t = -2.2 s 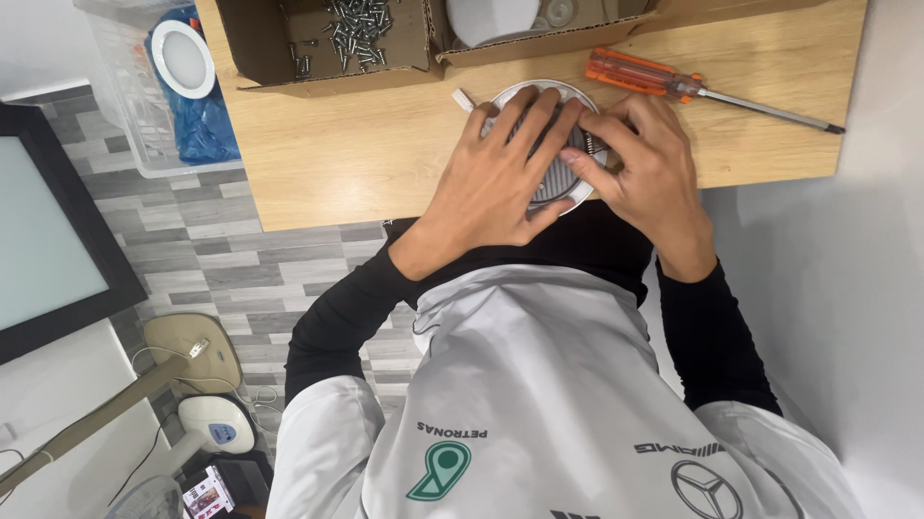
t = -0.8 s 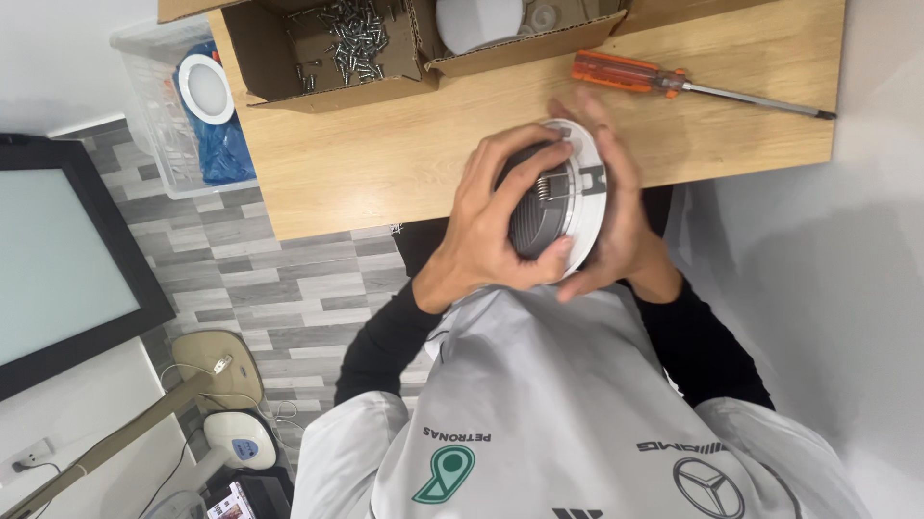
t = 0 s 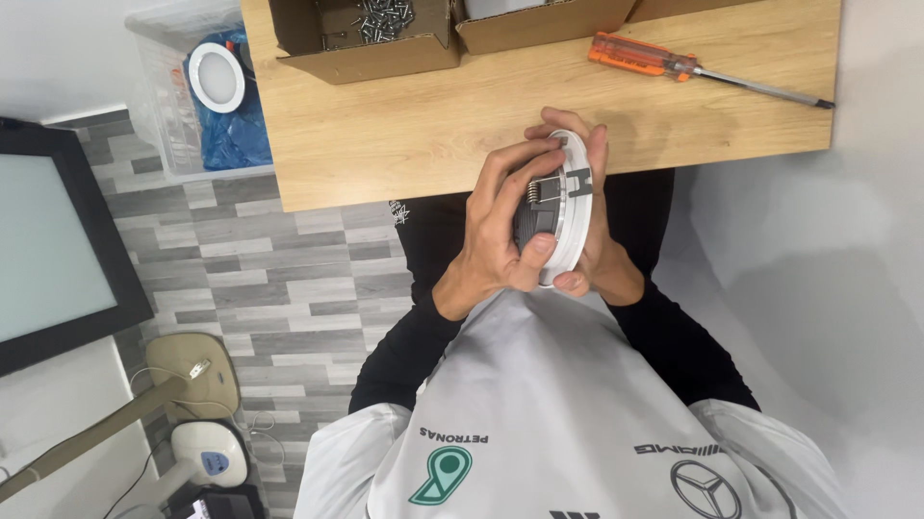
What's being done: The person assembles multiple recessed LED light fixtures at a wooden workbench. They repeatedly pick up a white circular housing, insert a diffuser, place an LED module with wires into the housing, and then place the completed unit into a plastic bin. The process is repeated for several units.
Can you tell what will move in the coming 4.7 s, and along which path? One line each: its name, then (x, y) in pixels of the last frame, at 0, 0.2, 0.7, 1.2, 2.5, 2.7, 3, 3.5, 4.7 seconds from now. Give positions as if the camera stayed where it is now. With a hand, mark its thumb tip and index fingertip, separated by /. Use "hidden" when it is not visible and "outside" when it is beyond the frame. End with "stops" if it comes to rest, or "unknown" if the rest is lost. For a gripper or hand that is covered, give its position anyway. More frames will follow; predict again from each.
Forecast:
white downlight with grey ribbed back: (557, 208) (563, 214) (546, 212) (548, 214) (245, 183) (167, 145) (201, 109) (233, 137) (217, 143)
left hand: (549, 238)/(560, 151) (548, 247)/(559, 161) (534, 243)/(532, 156) (540, 258)/(533, 176) (179, 220)/(188, 176) (122, 181)/(131, 142) (194, 135)/(205, 121) (239, 150)/(240, 149) unknown
right hand: (557, 292)/(611, 125) (554, 286)/(613, 131) (544, 274)/(580, 124) (546, 265)/(564, 131) (498, 201)/(506, 110) (492, 187)/(509, 115) (476, 173)/(500, 112) (477, 172)/(501, 114) (504, 158)/(524, 123)

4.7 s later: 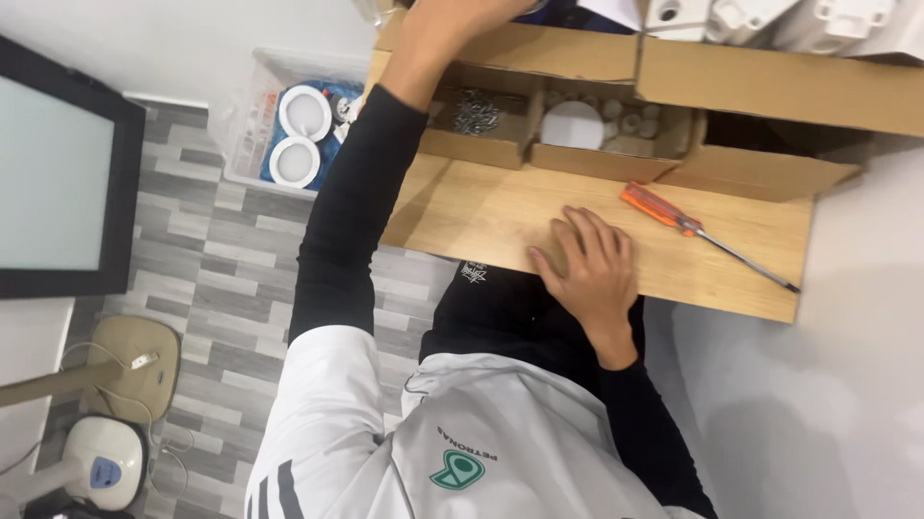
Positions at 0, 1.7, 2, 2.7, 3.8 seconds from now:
right hand: (530, 247)/(554, 225) (528, 239)/(543, 225) (527, 247)/(542, 228) (624, 184)/(657, 164) (640, 81)/(684, 49)

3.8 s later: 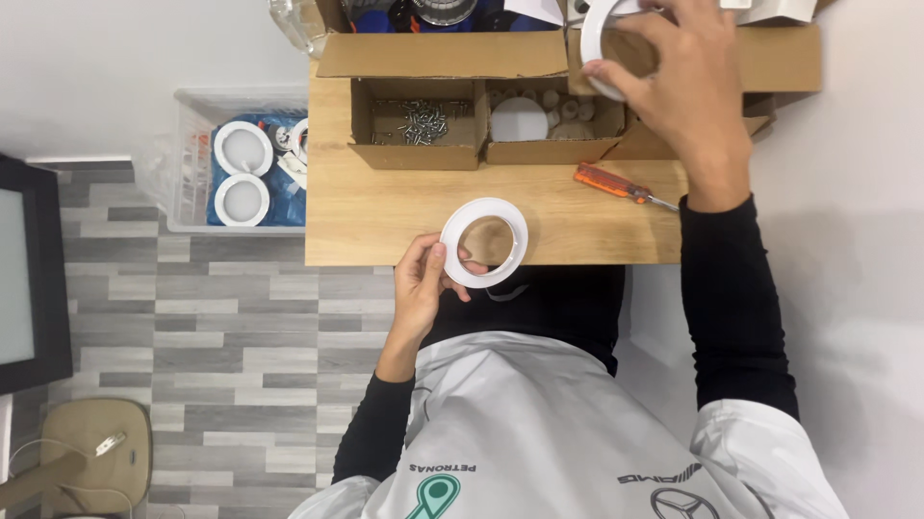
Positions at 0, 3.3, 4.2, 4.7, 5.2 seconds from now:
white circular housing ring: (484, 242) (522, 213) stops
frosted white diffuser disc: (518, 121) (518, 121) (518, 121) (523, 122) (568, 194)
left hand: (439, 248)/(453, 245) (513, 246)/(494, 198) (504, 226)/(495, 202) (504, 222)/(494, 201) (509, 231)/(495, 201)
right hand: (586, 66)/(620, 32) (648, 67)/(625, 50) (501, 105)/(540, 123) (536, 102)/(540, 107) (590, 171)/(604, 163)

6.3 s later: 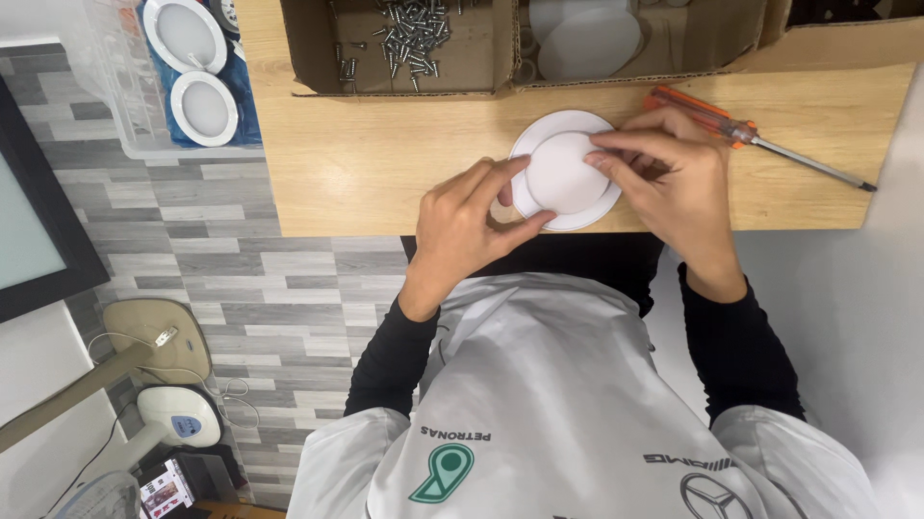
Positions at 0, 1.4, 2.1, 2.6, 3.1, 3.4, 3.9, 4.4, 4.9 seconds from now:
white circular housing ring: (566, 170) (567, 166) (571, 167) (575, 186) (572, 188) (574, 192) (583, 214) (587, 209) (574, 190)
frosted white diffuser disc: (567, 172) (565, 167) (569, 165) (574, 181) (568, 181) (572, 186) (581, 208) hidden hidden
finned LED module with wire and orange clips: hidden hidden hidden hidden hidden hidden (568, 177) (589, 209) (574, 191)
left hand: (549, 212)/(529, 161) (549, 209)/(530, 158) (553, 214)/(534, 162) (546, 166)/(517, 130) unknown
right hand: (593, 154)/(594, 136) (549, 188)/(544, 167) (551, 198)/(555, 186) (570, 214)/(572, 197) (567, 209)/(574, 191) (571, 214)/(575, 198) (661, 231)/(648, 195) (617, 203)/(631, 158) (594, 195)/(607, 155)

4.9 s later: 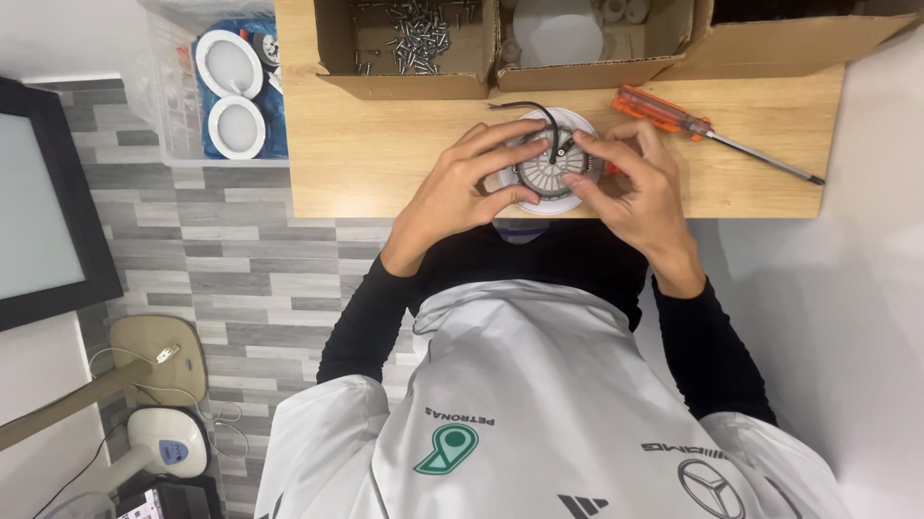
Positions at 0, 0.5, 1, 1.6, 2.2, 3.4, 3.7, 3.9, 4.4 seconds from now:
white circular housing ring: (550, 161) (550, 162) (550, 162) (550, 161) (555, 160) (587, 194) (602, 221) (599, 220) (594, 210)
finned LED module with wire and orange clips: (550, 163) (550, 162) (549, 161) (550, 159) (558, 157) (565, 196) (584, 216) (577, 214) (561, 211)
left hand: (546, 200)/(550, 144) (547, 196)/(551, 146) (546, 197)/(548, 150) (545, 193)/(546, 152) (581, 192)/(592, 125) (592, 227)/(591, 155) (598, 248)/(607, 176) (592, 241)/(607, 173) (583, 264)/(576, 156)
right hand: (569, 171)/(579, 135) (570, 170)/(579, 134) (568, 169)/(578, 135) (568, 169)/(579, 134) (563, 169)/(582, 143) (638, 245)/(630, 129) (607, 279)/(622, 136) (620, 255)/(616, 128) (616, 234)/(578, 119)

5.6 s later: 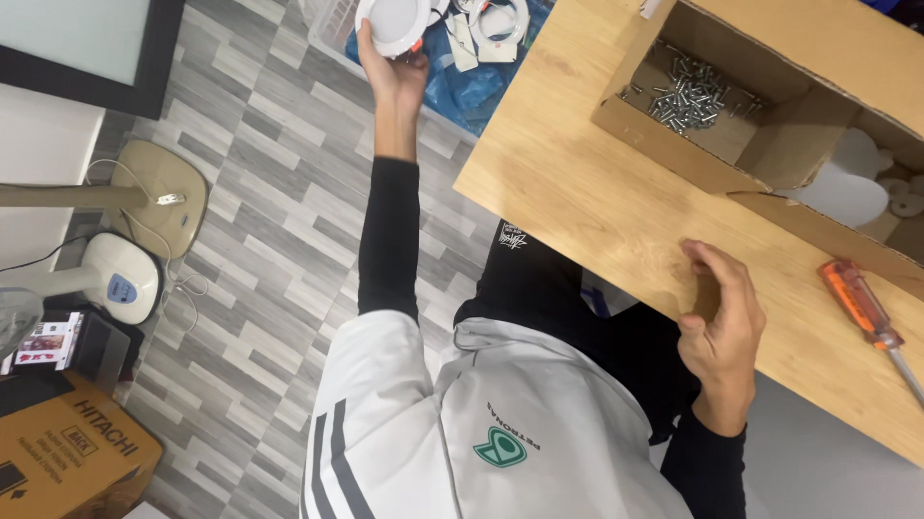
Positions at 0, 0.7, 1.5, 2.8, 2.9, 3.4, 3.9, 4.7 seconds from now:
white circular housing ring: (393, 19) (387, 42) (400, 54) stops
frosted white diffuser disc: (393, 17) (387, 41) (399, 55) stops
white circular housing ring: hidden hidden hidden hidden outside (695, 301) (698, 302) (748, 286)
frosted white diffuser disc: (842, 187) (842, 187) (842, 187) (842, 187) (840, 185) (832, 173) (858, 197) (743, 284)
left hand: (366, 23)/(388, 19) (396, 38)/(384, 48) outside unknown
right hand: (686, 322)/(697, 248) (678, 309)/(679, 255) (660, 302)/(677, 273) (712, 322)/(713, 305) (733, 328)/(729, 313) (856, 245)/(865, 220) (888, 248)/(906, 235) (781, 313)/(808, 299)

